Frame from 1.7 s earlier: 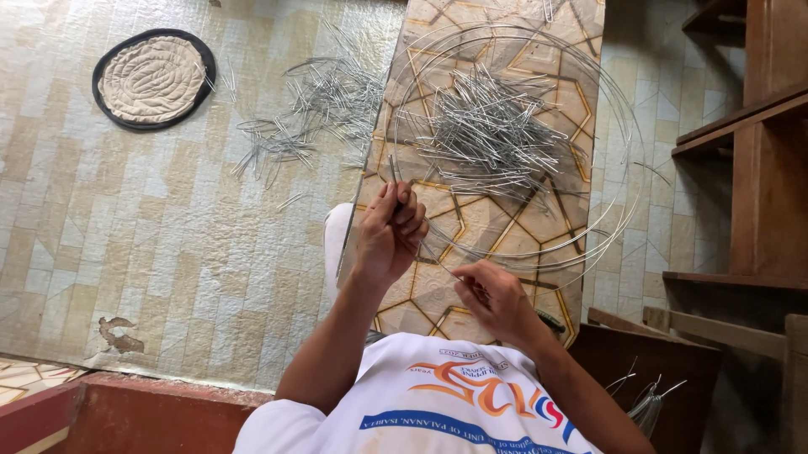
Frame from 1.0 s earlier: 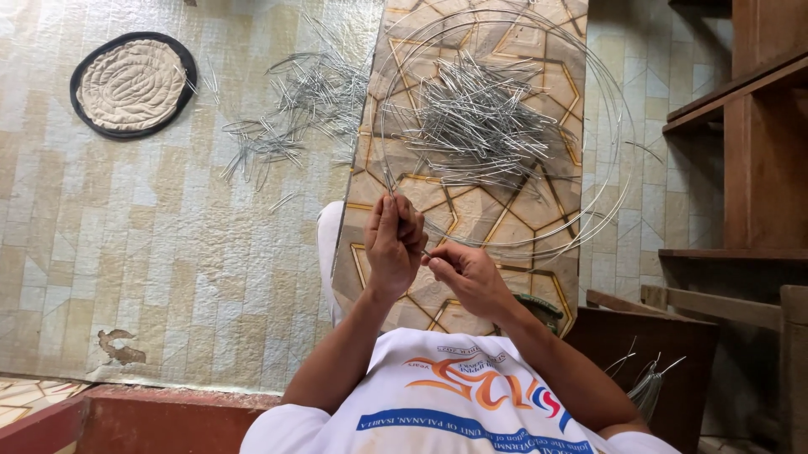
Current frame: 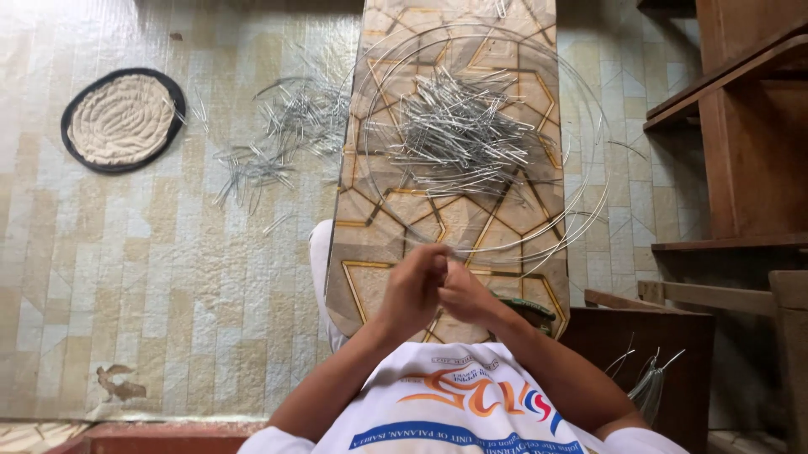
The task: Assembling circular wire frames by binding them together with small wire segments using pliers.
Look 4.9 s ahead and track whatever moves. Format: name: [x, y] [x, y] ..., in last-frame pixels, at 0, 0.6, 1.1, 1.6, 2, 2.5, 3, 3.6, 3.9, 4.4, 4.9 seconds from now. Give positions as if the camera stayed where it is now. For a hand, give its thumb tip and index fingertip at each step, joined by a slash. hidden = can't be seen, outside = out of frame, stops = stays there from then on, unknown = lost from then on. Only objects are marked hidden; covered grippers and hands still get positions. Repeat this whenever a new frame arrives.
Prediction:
left hand: [438, 270]/[453, 254] [405, 278]/[406, 263] [407, 294]/[415, 274] [414, 300]/[420, 284] [424, 279]/[428, 267] [426, 266]/[429, 258] [496, 294]/[503, 288] [504, 301]/[498, 297] [505, 300]/[499, 297] [547, 285]/[530, 276] [556, 300]/[547, 284]
right hand: [415, 287]/[415, 296] [425, 278]/[422, 279] [423, 277]/[422, 280] [422, 277]/[421, 278] [429, 275]/[427, 272] [439, 289]/[444, 277] [494, 292]/[508, 286] [501, 284]/[518, 283] [508, 286]/[515, 284] [490, 295]/[500, 302] [495, 319]/[494, 311]

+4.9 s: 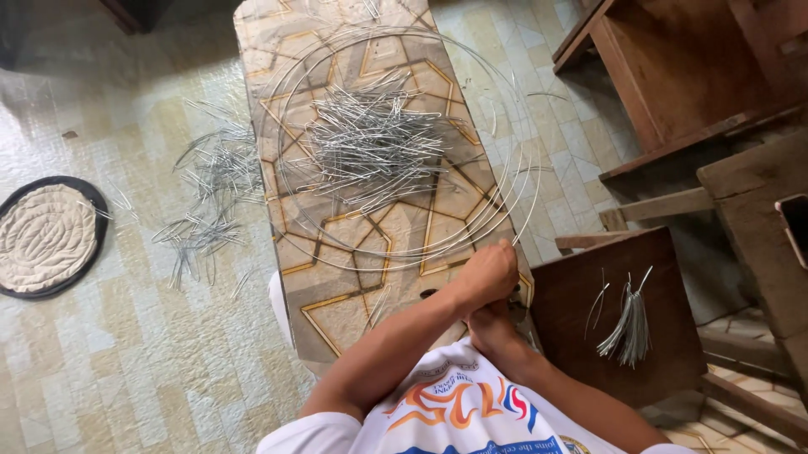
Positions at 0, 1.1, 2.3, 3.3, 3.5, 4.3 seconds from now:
large coil of silver wire: [400, 144] [401, 153] [395, 150] [387, 153] [389, 160] [394, 182]
left hand: [517, 269]/[504, 256] [507, 269]/[499, 266] [504, 272]/[492, 266] [443, 278]/[440, 277] [444, 280]/[442, 277] [444, 282]/[445, 282]
right hand: [470, 305]/[467, 297] [469, 309]/[470, 307] [462, 302]/[454, 322] [427, 432]/[436, 426] [456, 436]/[469, 431] [447, 413]/[478, 419]

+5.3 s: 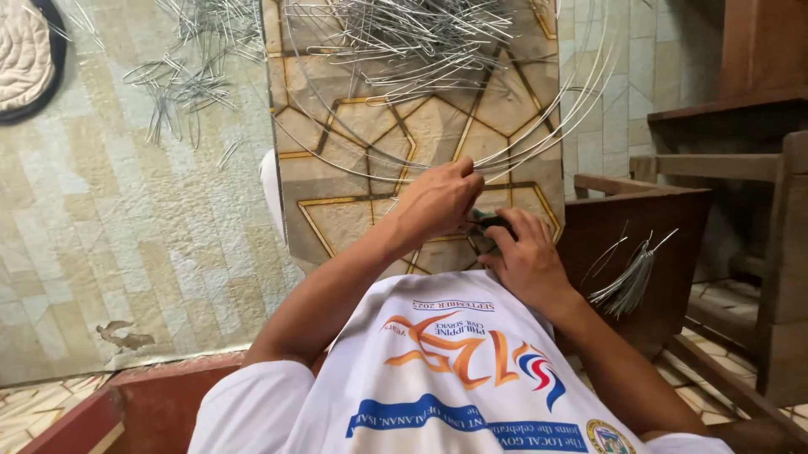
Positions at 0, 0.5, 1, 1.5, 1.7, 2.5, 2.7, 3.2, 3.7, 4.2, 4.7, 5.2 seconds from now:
large coil of silver wire: [439, 44] [440, 39] [439, 33] [430, 36] [431, 33] [429, 28] [432, 22] [446, 19] [448, 23] [450, 18] [452, 38] [455, 35]
green-handled pliers: [492, 227] [488, 242] [501, 230] [494, 227] [492, 225] [491, 231] [487, 228] [489, 234] [494, 237] [510, 237] [499, 258] [515, 280]
left hand: [472, 199]/[469, 196] [456, 185]/[456, 185] [453, 189]/[455, 185] [456, 198]/[455, 195] [457, 199]/[456, 197] [461, 208]/[480, 194] [461, 216]/[498, 199] [467, 219]/[498, 199] [465, 215]/[495, 199] [450, 221]/[487, 203] [440, 223]/[484, 186] [451, 216]/[439, 218]
right hand: [477, 258]/[490, 232] [494, 256]/[502, 249] [505, 235]/[500, 241] [492, 232]/[492, 242] [488, 236]/[492, 240] [467, 255]/[477, 251] [464, 255]/[474, 253] [462, 255]/[475, 252] [470, 256]/[477, 255] [490, 258]/[494, 222] [492, 251]/[498, 214] [472, 210]/[476, 200]

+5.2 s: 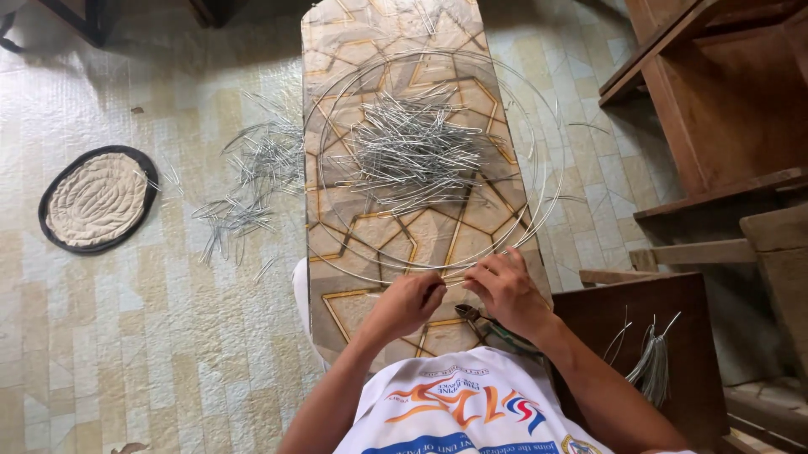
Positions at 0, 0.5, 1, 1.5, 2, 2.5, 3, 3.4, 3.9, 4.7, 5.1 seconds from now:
left hand: [446, 289]/[437, 292] [421, 273]/[417, 276] [442, 290]/[434, 289] [392, 272]/[397, 273] [454, 278]/[446, 241] [450, 267]/[451, 267] [367, 249]/[371, 254] [357, 242]/[361, 238] [385, 257]/[383, 258] [402, 302]/[395, 298] [412, 304]/[408, 300]
right hand: [462, 283]/[466, 276] [463, 283]/[461, 281] [449, 285]/[451, 283] [468, 271]/[470, 246] [456, 263]/[456, 259] [466, 258]/[467, 255] [439, 267]/[441, 264] [434, 259]/[443, 259] [416, 269]/[428, 274] [428, 275]/[432, 271] [427, 273]/[429, 272]

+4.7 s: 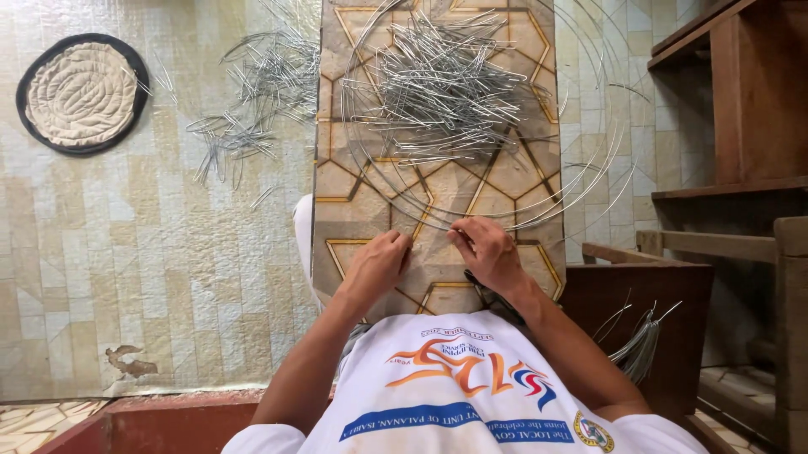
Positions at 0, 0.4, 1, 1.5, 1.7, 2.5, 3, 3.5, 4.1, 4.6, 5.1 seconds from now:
short silver wire segment: hidden hidden [359, 184] [373, 176] [374, 176] [376, 190] [384, 197] [388, 199] hidden hidden hidden
left hand: [412, 257]/[405, 251] [422, 260]/[418, 255] [341, 164]/[350, 162] [352, 154]/[365, 142] [353, 154]/[367, 142] [353, 155]/[366, 146] [357, 156]/[371, 149] [368, 178]/[396, 191] [358, 188]/[381, 216] [390, 225]/[411, 239] [414, 213]/[440, 215]
right hand: [446, 233]/[451, 230] [447, 232]/[448, 231] [441, 241]/[438, 237] [439, 247]/[433, 244] [441, 245]/[433, 242] [436, 253]/[434, 248] [414, 241]/[409, 233] [419, 234]/[417, 236] [424, 242]/[416, 239] [422, 240]/[415, 242] [423, 253]/[421, 257]

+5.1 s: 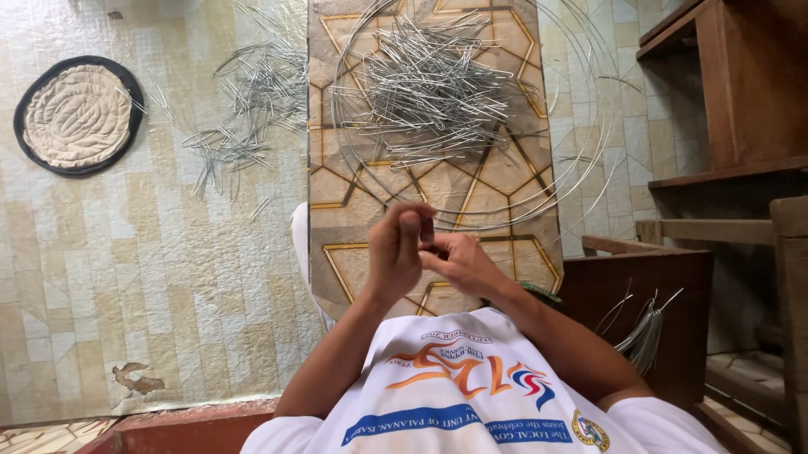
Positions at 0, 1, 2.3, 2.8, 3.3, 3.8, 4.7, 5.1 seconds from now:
short silver wire segment: hidden hidden [463, 251] [485, 268] [434, 266] [467, 276] hidden hidden
left hand: [408, 218]/[434, 219] [421, 241]/[426, 235] [427, 255]/[432, 253] [429, 258]/[434, 254] [426, 262]/[429, 262] [432, 262]/[424, 265] [428, 254]/[426, 255] [421, 237]/[432, 223]
right hand: [421, 257]/[420, 261] [423, 243]/[421, 243] [428, 261]/[434, 276] [428, 264]/[431, 278] [440, 272]/[445, 285] [434, 269]/[431, 274] [432, 258]/[432, 269] [457, 241]/[452, 244]

